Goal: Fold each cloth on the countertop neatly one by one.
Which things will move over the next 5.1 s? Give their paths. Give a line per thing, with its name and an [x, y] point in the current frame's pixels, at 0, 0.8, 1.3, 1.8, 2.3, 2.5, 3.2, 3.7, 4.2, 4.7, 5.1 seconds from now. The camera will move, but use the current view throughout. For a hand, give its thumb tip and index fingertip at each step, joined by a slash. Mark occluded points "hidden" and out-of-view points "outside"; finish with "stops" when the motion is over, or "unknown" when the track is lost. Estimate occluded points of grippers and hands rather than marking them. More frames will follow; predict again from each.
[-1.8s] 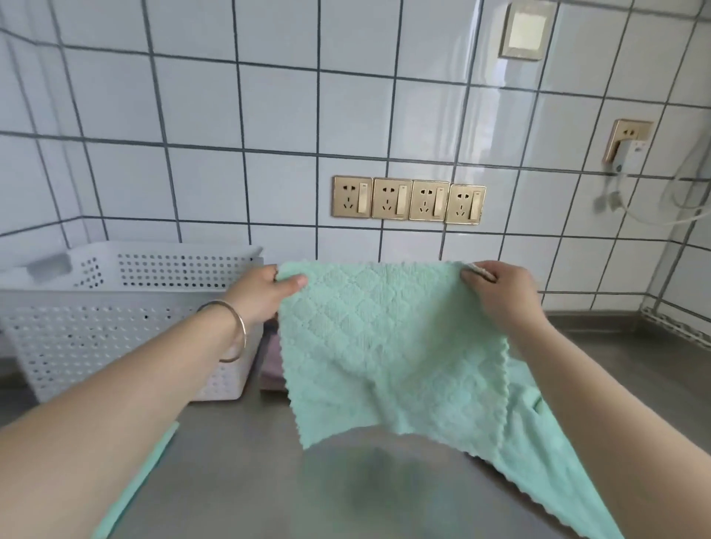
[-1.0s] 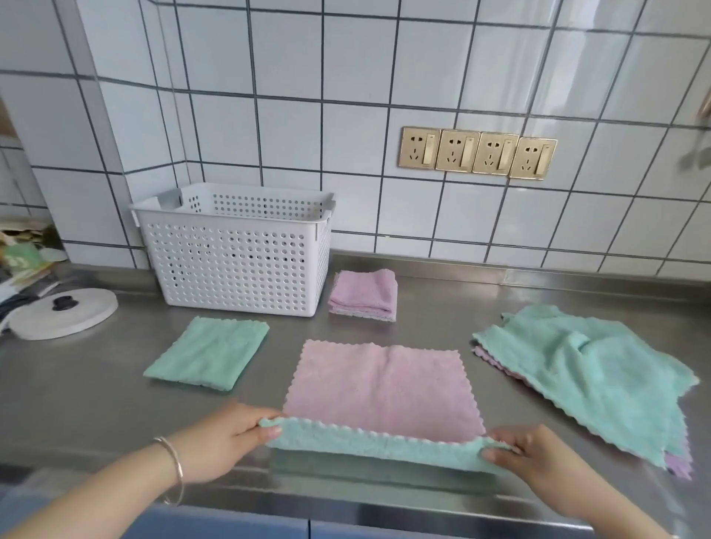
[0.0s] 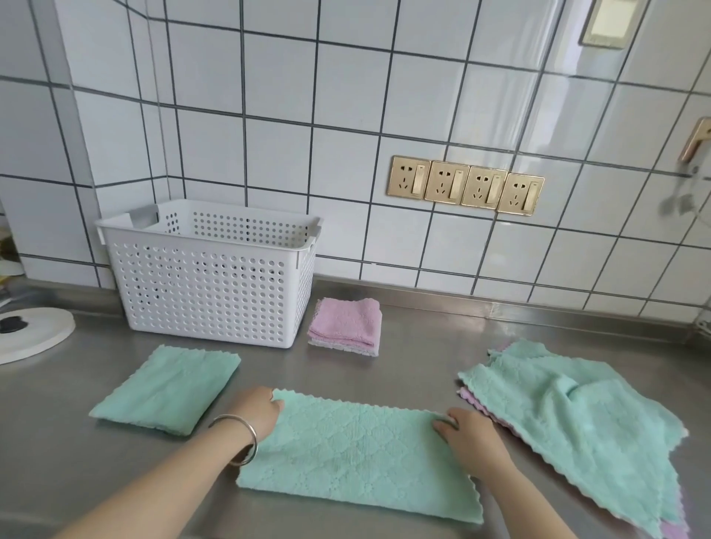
green and pink cloth: [361, 453] [368, 451] [361, 451] [315, 438] [307, 439] [306, 441] [311, 444] [183, 356] [161, 380] [172, 379] [179, 384]
left hand: [279, 394]/[268, 394] [377, 446]/[363, 403] [403, 482]/[391, 429] [327, 376]/[331, 387] [286, 413]/[287, 403] [283, 418]/[276, 418] [281, 429]/[256, 428] [154, 338]/[140, 332] [136, 362]/[126, 345] [147, 372]/[134, 366] [275, 351]/[274, 332]
right hand: [437, 421]/[456, 438] [453, 450]/[479, 444] [453, 480]/[451, 482] [359, 462]/[347, 396] [356, 460]/[335, 406] [352, 460]/[335, 409] [351, 444]/[360, 458] [221, 357]/[237, 361] [197, 377]/[221, 376] [217, 393]/[222, 387] [361, 382]/[360, 378]

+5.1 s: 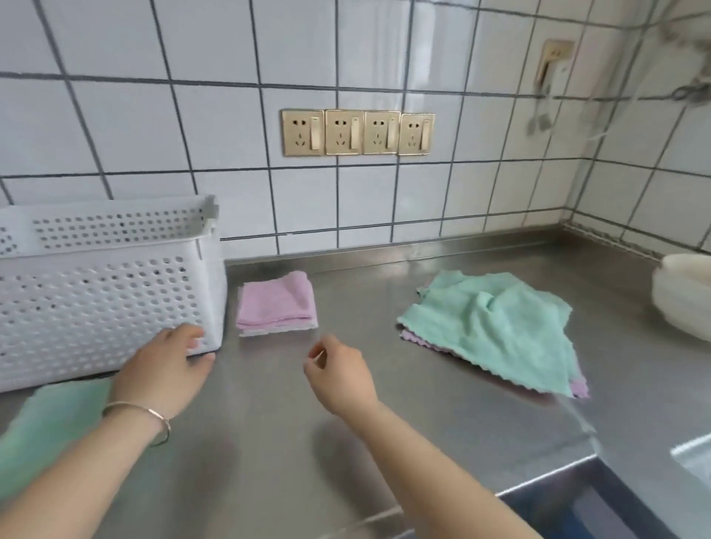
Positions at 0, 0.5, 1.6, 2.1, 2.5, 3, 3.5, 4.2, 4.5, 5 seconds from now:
pink and green cloth: [494, 326] [521, 315] [443, 305] [341, 267] [335, 474] [368, 481] [360, 438] [358, 438] [366, 438] [356, 442]
left hand: [207, 358]/[200, 338] [476, 357]/[465, 338] [354, 234]/[308, 245] [178, 225]/[179, 224] outside [254, 429]/[231, 451] [251, 397]/[252, 400] [267, 402]/[241, 388] [364, 418]/[356, 376] [397, 416]/[380, 385]
right hand: [313, 359]/[311, 355] [503, 400]/[511, 389] [506, 237]/[524, 254] [448, 210]/[442, 229] [443, 436]/[467, 448] [442, 405]/[468, 417] [432, 376]/[427, 383] [431, 380]/[441, 373] [463, 398]/[457, 404] [445, 420]/[450, 429]

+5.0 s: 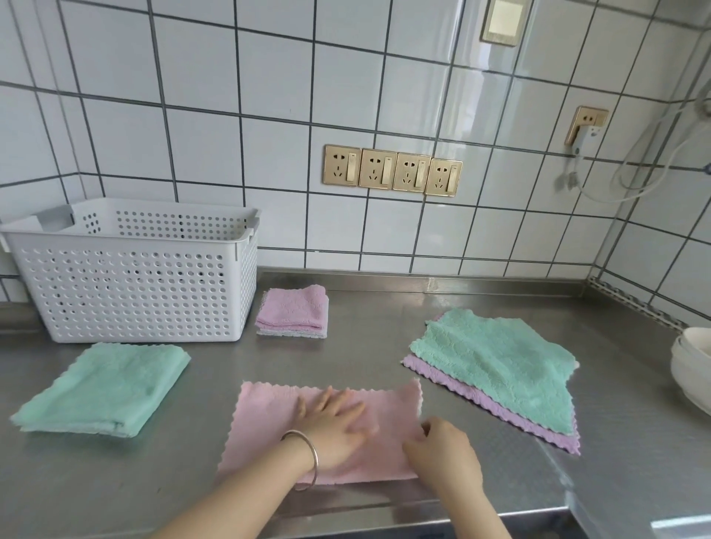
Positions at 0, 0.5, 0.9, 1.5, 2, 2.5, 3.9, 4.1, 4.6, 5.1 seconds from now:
pink and green cloth: [328, 433] [308, 425] [287, 425] [277, 429] [282, 431] [296, 313] [302, 303] [293, 301] stops
pink and green cloth: [500, 365] [500, 365] [500, 365] [500, 365] [500, 365] [500, 365] [500, 365] [500, 365] [514, 363] [502, 324]
left hand: [373, 425]/[366, 396] [329, 391]/[316, 413] [261, 386]/[262, 407] [238, 399]/[238, 399] [259, 421]/[226, 424] [270, 313]/[252, 281] [287, 304]/[287, 288] [331, 341]/[338, 316] [426, 374]/[445, 364] [454, 292]/[466, 290]
right hand: [416, 437]/[419, 446] [322, 434]/[310, 433] [320, 497]/[306, 431] [316, 484]/[292, 445] [326, 432]/[331, 436] [323, 319]/[329, 326] [332, 315]/[334, 313] [401, 336]/[402, 328] [480, 412]/[493, 407] [575, 346]/[563, 332]

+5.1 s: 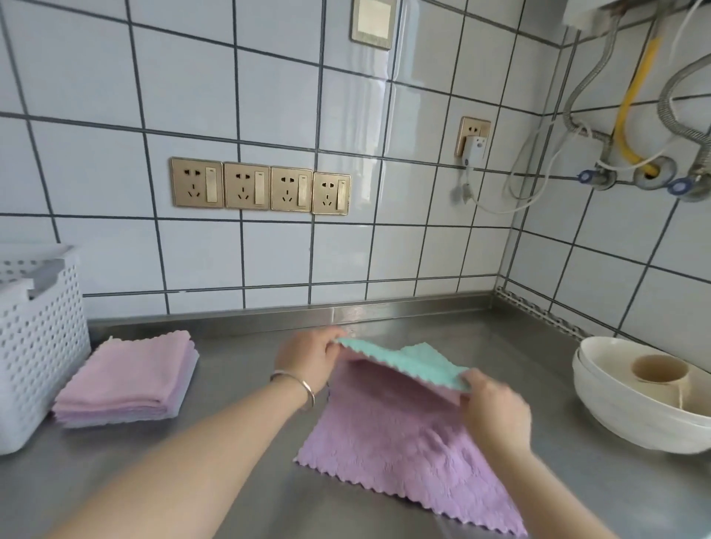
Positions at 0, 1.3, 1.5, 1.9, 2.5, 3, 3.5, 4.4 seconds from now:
pink and green cloth: [400, 365] outside outside outside outside outside outside outside
left hand: [334, 337]/[350, 331] outside outside outside outside [53, 535]/[46, 482] outside/[208, 538] outside/[197, 535]
right hand: [473, 388]/[461, 370] outside outside [276, 527]/outside [281, 488]/[282, 528] [292, 509]/[317, 485] outside outside

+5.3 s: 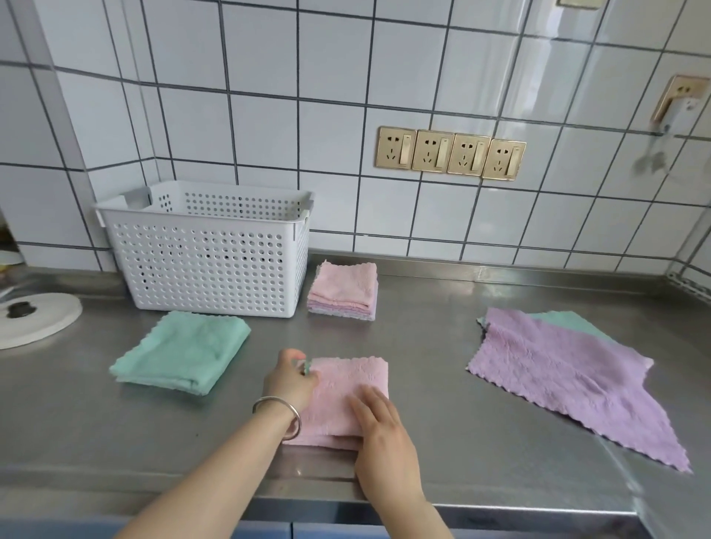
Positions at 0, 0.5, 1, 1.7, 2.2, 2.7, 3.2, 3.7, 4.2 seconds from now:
pink and green cloth: [339, 401] [334, 394] [333, 402] [308, 360] [223, 351] [218, 359] [176, 343] stops
purple and gray cloth: [572, 378] [572, 378] [572, 378] [572, 378] [572, 378] [572, 378] [572, 378] [562, 376] [563, 363]
left hand: [314, 373]/[307, 359] [299, 361]/[302, 366] [300, 372]/[283, 366] [234, 349]/[222, 358] [150, 329]/[146, 320] [152, 337]/[164, 320] [298, 329]/[282, 312] [482, 419]/[486, 393] [505, 349]/[510, 361]
right hand: [379, 437]/[344, 414] [375, 453]/[342, 414] [373, 431]/[349, 411] [302, 382]/[296, 372] [198, 347]/[234, 322] [199, 355]/[211, 345] [343, 364]/[350, 336] [557, 417]/[543, 406] [612, 405]/[593, 398]

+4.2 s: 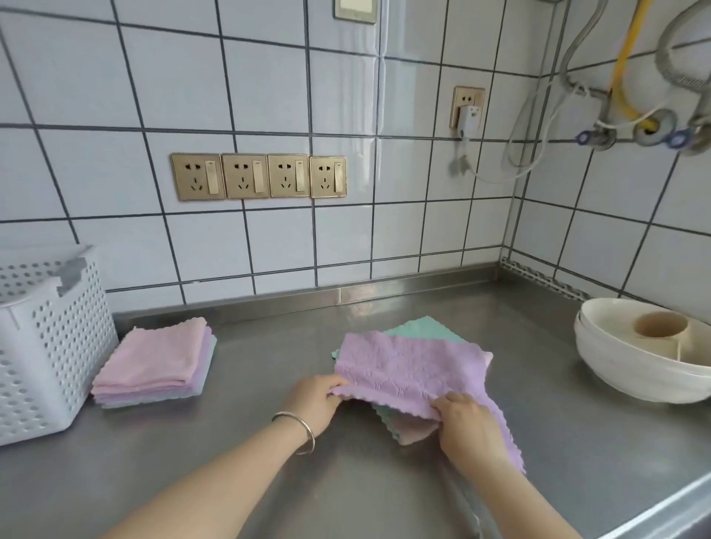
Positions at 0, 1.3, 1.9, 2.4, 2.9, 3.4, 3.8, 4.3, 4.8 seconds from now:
purple and gray cloth: [422, 376] outside outside outside outside outside outside outside outside
left hand: [343, 393]/[350, 405] outside outside [25, 498]/[28, 514] [53, 527]/[32, 495] outside/[188, 467] outside/[184, 466] outside/[172, 473] [261, 531]/[270, 469]
right hand: [454, 423]/[439, 418] [261, 492]/[311, 515] [283, 534]/outside [284, 447]/[281, 480] [284, 436]/[309, 428] outside/[284, 500] [269, 512]/[312, 462] [275, 487]/[302, 466] [274, 505]/[307, 495]

